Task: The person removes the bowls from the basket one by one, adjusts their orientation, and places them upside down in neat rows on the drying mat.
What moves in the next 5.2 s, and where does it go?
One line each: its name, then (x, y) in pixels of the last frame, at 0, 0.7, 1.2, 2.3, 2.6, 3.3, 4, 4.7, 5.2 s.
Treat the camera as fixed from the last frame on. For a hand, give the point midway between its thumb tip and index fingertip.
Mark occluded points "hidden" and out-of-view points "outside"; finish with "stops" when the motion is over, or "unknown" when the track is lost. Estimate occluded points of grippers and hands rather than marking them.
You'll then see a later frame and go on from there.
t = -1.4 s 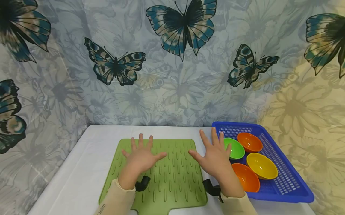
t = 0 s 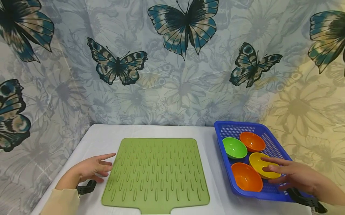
orange plastic bowl: (247, 177) (247, 177) (247, 177) (245, 174) (248, 171) (252, 161) (229, 161) (208, 158) (196, 160)
left hand: (117, 161) (118, 167) (117, 169) (118, 170) (117, 169) (118, 169) (117, 170) (135, 153) (170, 157)
right hand: (272, 163) (266, 170) (258, 172) (261, 177) (263, 174) (264, 164) (240, 160) (220, 158) (207, 160)

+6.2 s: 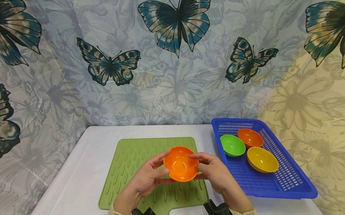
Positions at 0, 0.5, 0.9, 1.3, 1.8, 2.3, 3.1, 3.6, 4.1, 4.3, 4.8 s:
orange plastic bowl: (181, 164) (179, 163) (174, 159) (174, 161) (179, 164) (184, 178) (186, 181) (185, 174) (181, 171) (178, 173) (162, 158)
left hand: (175, 161) (174, 159) (171, 159) (173, 164) (178, 181) (182, 198) (187, 202) (188, 174) (183, 169) (181, 169) (164, 155)
right hand: (196, 162) (196, 158) (208, 145) (209, 146) (207, 150) (199, 159) (194, 167) (194, 162) (190, 161) (187, 166) (171, 155)

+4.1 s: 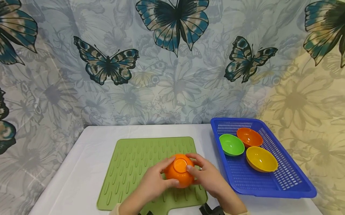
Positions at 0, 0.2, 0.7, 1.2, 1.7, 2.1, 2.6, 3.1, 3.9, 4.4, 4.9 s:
orange plastic bowl: (180, 171) (177, 173) (160, 158) (141, 145) (131, 143) (128, 145) (127, 146) stops
left hand: (182, 169) (180, 169) (163, 155) (142, 142) (131, 140) (128, 141) (128, 144) (130, 142) (129, 144) stops
right hand: (189, 161) (186, 166) (170, 155) (151, 143) (141, 142) (138, 142) (138, 144) (138, 145) (143, 144) (158, 129) (198, 114)

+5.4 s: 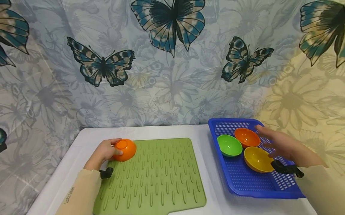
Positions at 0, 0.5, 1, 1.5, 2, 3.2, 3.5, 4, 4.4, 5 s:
yellow plastic bowl: (259, 159) (259, 159) (259, 159) (259, 159) (258, 161) (255, 162) (256, 161) (258, 156) (249, 154) (227, 156)
right hand: (262, 128) (273, 139) (269, 139) (272, 140) (267, 144) (270, 162) (271, 161) (270, 156) (261, 152) (239, 152)

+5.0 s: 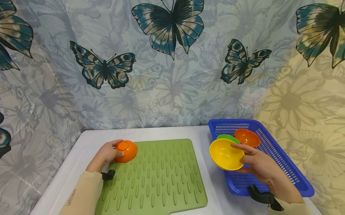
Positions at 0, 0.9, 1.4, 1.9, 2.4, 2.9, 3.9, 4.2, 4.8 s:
yellow plastic bowl: (227, 155) (200, 161) (187, 165) (185, 166) (181, 167) (178, 167) (176, 169) (178, 171) (180, 181)
left hand: (127, 148) (143, 145) (173, 161) (177, 164) (178, 163) (175, 163) (178, 176) (179, 185) (177, 201)
right hand: (238, 152) (213, 158) (200, 162) (198, 163) (195, 164) (198, 157) (204, 151) (201, 154) (193, 165)

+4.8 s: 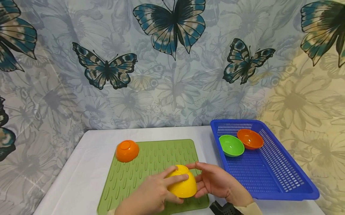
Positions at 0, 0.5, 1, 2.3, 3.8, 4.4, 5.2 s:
yellow plastic bowl: (182, 182) (181, 183) (180, 181) (179, 170) (184, 150) stops
left hand: (178, 202) (183, 205) (184, 201) (182, 169) (187, 146) stops
right hand: (194, 166) (191, 170) (192, 169) (187, 166) (193, 147) stops

